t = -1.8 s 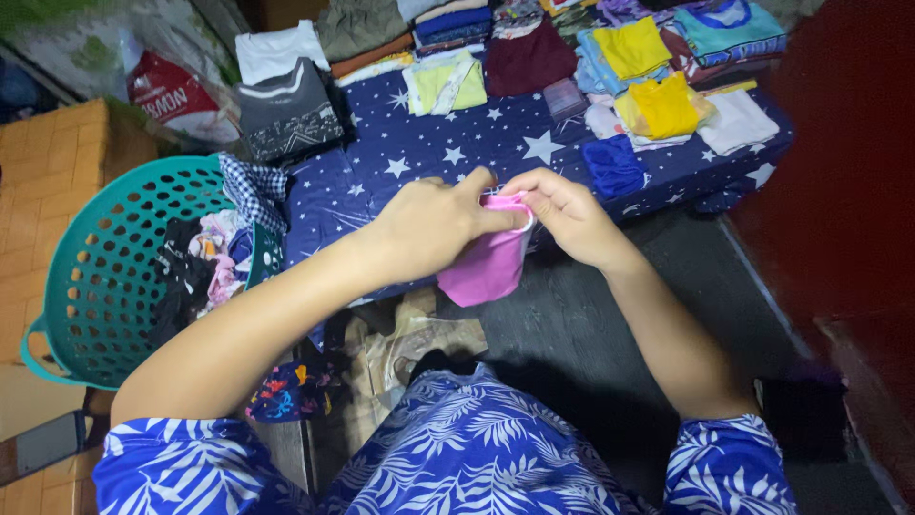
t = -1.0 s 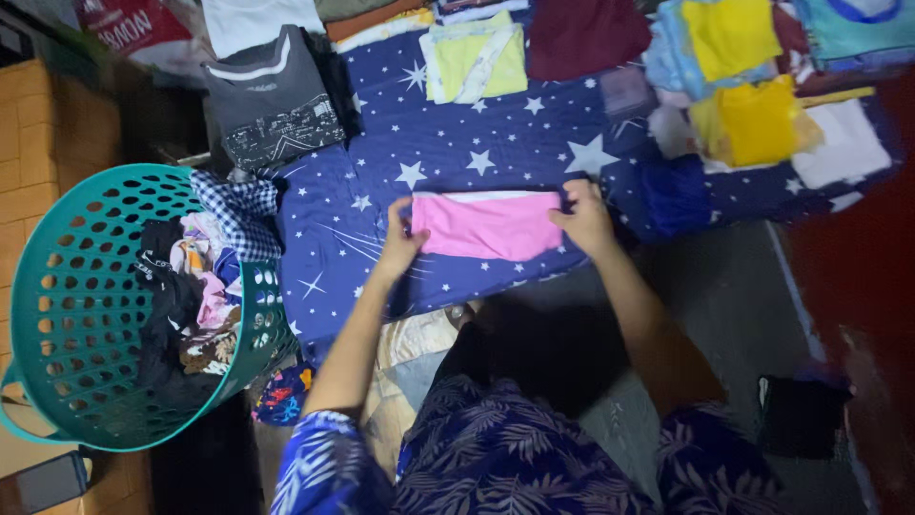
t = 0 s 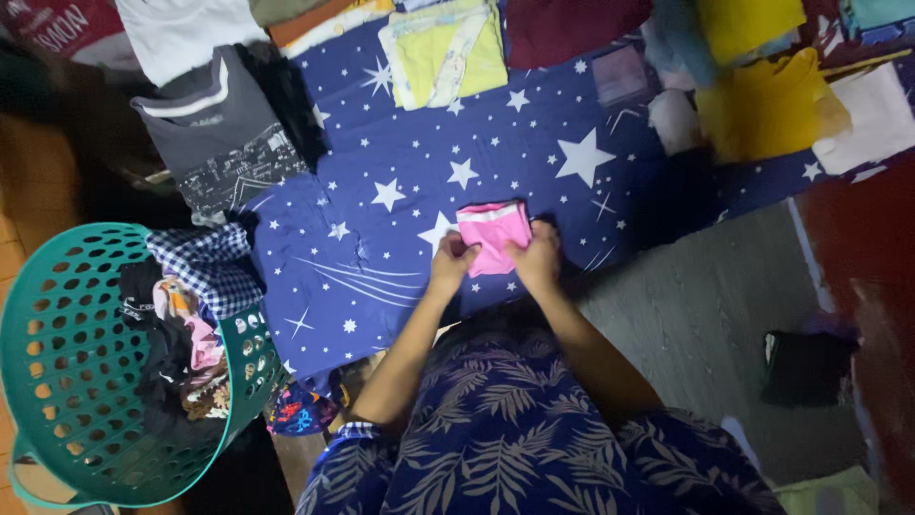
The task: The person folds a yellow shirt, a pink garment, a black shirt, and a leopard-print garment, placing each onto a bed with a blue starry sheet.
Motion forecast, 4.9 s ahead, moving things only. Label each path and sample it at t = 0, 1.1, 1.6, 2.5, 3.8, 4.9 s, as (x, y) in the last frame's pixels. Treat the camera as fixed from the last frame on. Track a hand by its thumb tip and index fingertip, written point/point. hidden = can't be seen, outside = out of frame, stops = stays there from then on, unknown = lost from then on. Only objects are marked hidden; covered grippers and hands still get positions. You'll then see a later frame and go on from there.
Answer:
small pink shorts with white trim: (495, 237) (797, 138) (817, 131) (599, 278) stops
pink and white tank top: (203, 343) (203, 343) (203, 343) (203, 343) (192, 352) outside
left hand: (477, 248)/(461, 241) (664, 165)/(651, 165) (682, 195)/(683, 184) (463, 305)/(436, 274) (175, 443)/(177, 441) outside
right hand: (510, 240)/(530, 227) (715, 149)/(717, 144) (688, 180)/(693, 150) (566, 219)/(572, 195) (184, 335)/(177, 333) outside

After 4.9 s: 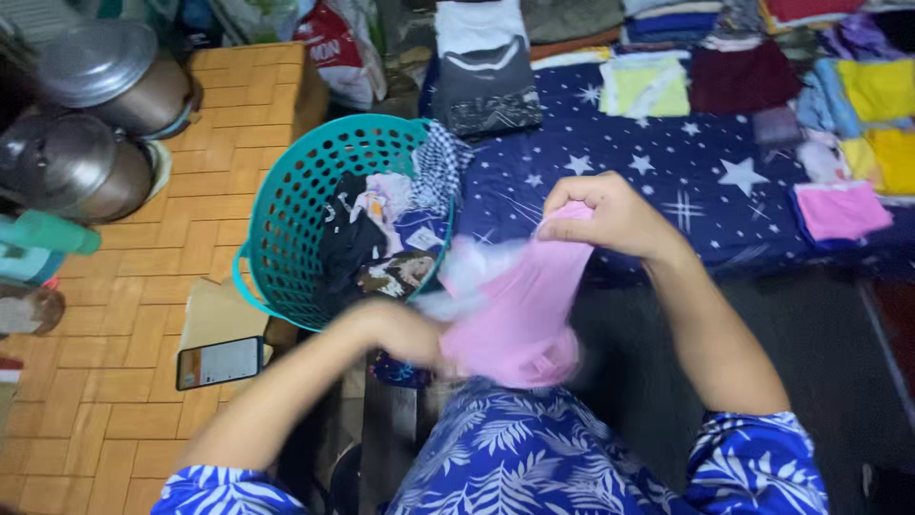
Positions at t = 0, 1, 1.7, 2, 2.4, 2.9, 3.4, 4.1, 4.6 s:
pink and white tank top: (518, 308) (610, 252) (654, 252) (617, 224) (541, 224) (533, 286) (538, 288) (530, 307) (564, 203)
left hand: (454, 352)/(474, 341) (493, 222)/(518, 214) (591, 318)/(602, 313) (543, 216)/(541, 201) (627, 309)/(622, 306) (495, 318)/(481, 309) (470, 325)/(458, 324) (461, 265)/(456, 267) (475, 206)/(469, 189)
right hand: (550, 233)/(552, 225) (745, 238)/(749, 221) (769, 184)/(771, 173) (728, 155)/(724, 143) (608, 155)/(609, 145) (601, 312)/(614, 315) (623, 324)/(628, 329) (584, 248)/(589, 252) (689, 180)/(686, 181)

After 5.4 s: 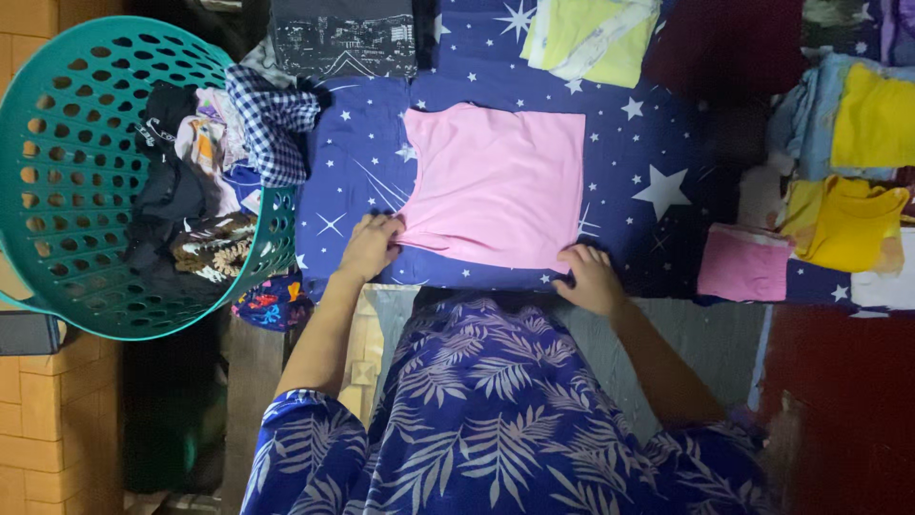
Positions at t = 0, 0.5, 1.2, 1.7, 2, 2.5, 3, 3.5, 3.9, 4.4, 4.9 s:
pink and white tank top: (493, 186) (492, 209) (495, 196) (489, 203) (487, 196) (486, 200) (484, 219) (479, 222) (477, 222) (458, 228) (412, 224)
left hand: (394, 252)/(399, 233) (385, 267)/(394, 256) (391, 217)/(389, 216) (402, 178)/(396, 153) (422, 157)/(415, 151) (408, 154)/(403, 143) (393, 209)/(394, 182) (444, 202)/(431, 203) (440, 225)/(427, 212) (455, 232)/(460, 215) (379, 212)/(379, 205)
right hand: (561, 281)/(561, 260) (577, 296)/(569, 286) (588, 225)/(576, 220) (580, 182)/(584, 173) (554, 167)/(558, 157) (561, 162)/(568, 156) (576, 236)/(575, 236) (557, 222)/(556, 215) (560, 216)/(567, 227) (512, 221)/(533, 207) (456, 223)/(469, 224)

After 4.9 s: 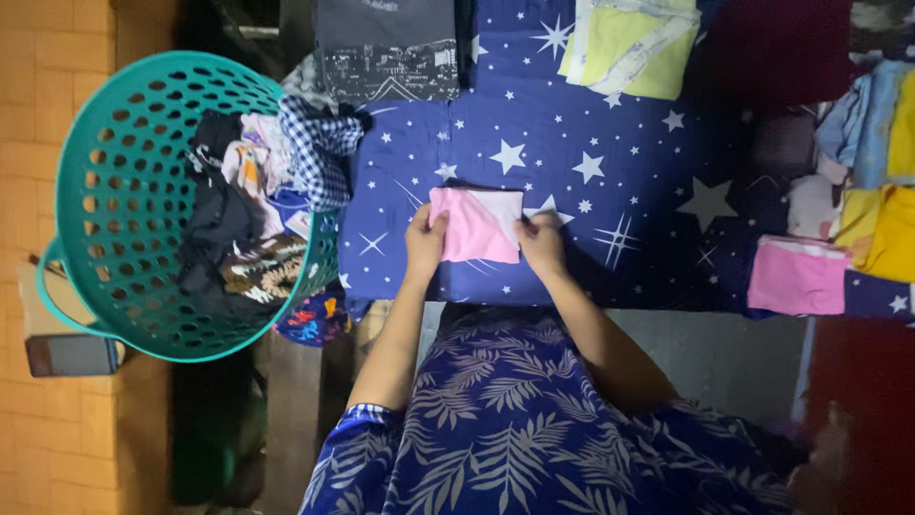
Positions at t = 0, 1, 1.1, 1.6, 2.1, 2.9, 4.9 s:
pink and white tank top: (478, 225) (706, 186) (769, 197) outside outside outside hidden
brown, beige and white patterned garment: (266, 269) hidden hidden hidden hidden hidden (232, 130)
left hand: (446, 213)/(444, 205) (655, 170)/(665, 168) (728, 186)/(741, 186) outside (835, 220)/(827, 208) (728, 230)/(739, 211) (236, 270)/(235, 262)
right hand: (517, 224)/(530, 225) (742, 216)/(752, 204) (787, 223)/(781, 209) outside outside (902, 202)/outside (254, 23)/(236, 6)

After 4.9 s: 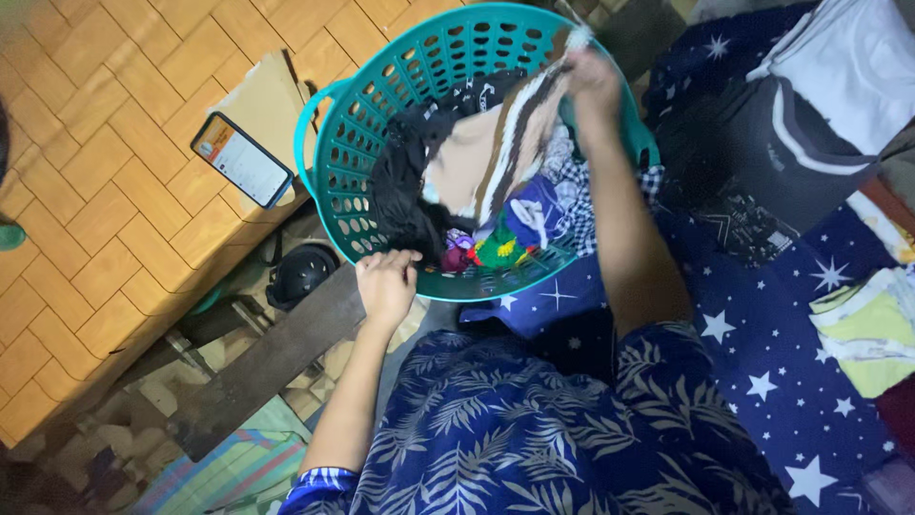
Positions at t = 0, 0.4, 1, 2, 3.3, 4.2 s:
black shirt: (405, 193) (405, 193) (405, 193) (424, 209) (469, 182) (648, 459)
brown, beige and white patterned garment: (493, 150) (481, 176) (532, 156) (597, 155) hidden hidden
leopard-print garment: hidden hidden (444, 187) hidden (638, 219) (458, 294)
left hand: (412, 267)/(416, 260) (414, 253)/(414, 244) (406, 241)/(397, 239) (488, 245)/(476, 242) (438, 57)/(417, 43) (624, 319)/(672, 297)
right hand: (572, 77)/(572, 55) (538, 89)/(565, 69) (558, 145)/(555, 118) (636, 176)/(658, 149) (648, 207)/(657, 181) (694, 460)/(743, 371)

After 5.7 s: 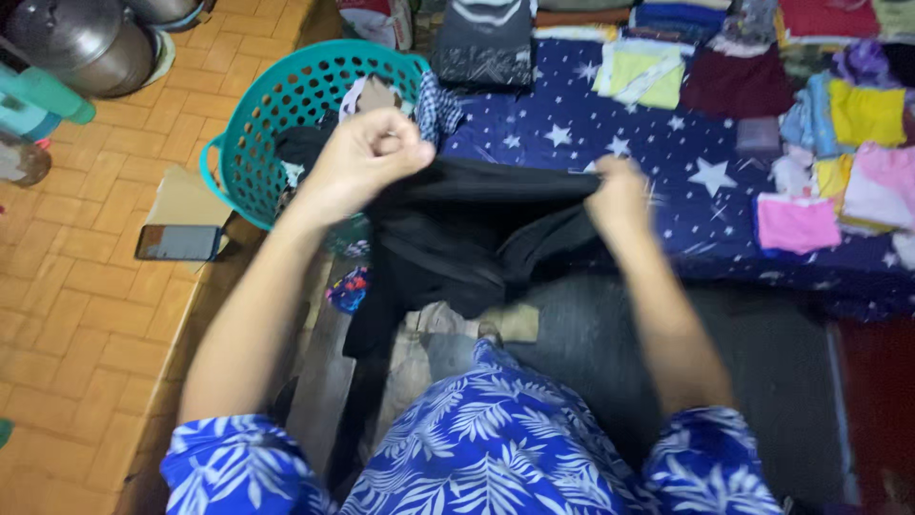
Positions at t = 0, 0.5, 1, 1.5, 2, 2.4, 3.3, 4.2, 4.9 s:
black shirt: (472, 229) (511, 189) (556, 249) (544, 310) (555, 264) (559, 288) (571, 319) (446, 329) (475, 289)
left hand: (439, 163)/(425, 155) (297, 190)/(296, 167) (587, 288)/(564, 167) (559, 213)/(579, 243) (517, 199)/(556, 215) (465, 212)/(466, 228) (516, 331)/(525, 328) (437, 365)/(448, 339) (432, 314)/(425, 301)
right hand: (604, 189)/(597, 169) (713, 141)/(718, 122) (567, 235)/(571, 210) (555, 299)/(618, 249) (599, 283)/(603, 263) (627, 265)/(625, 254) (626, 230)/(616, 218) (509, 258)/(488, 241) (547, 229)/(533, 225)

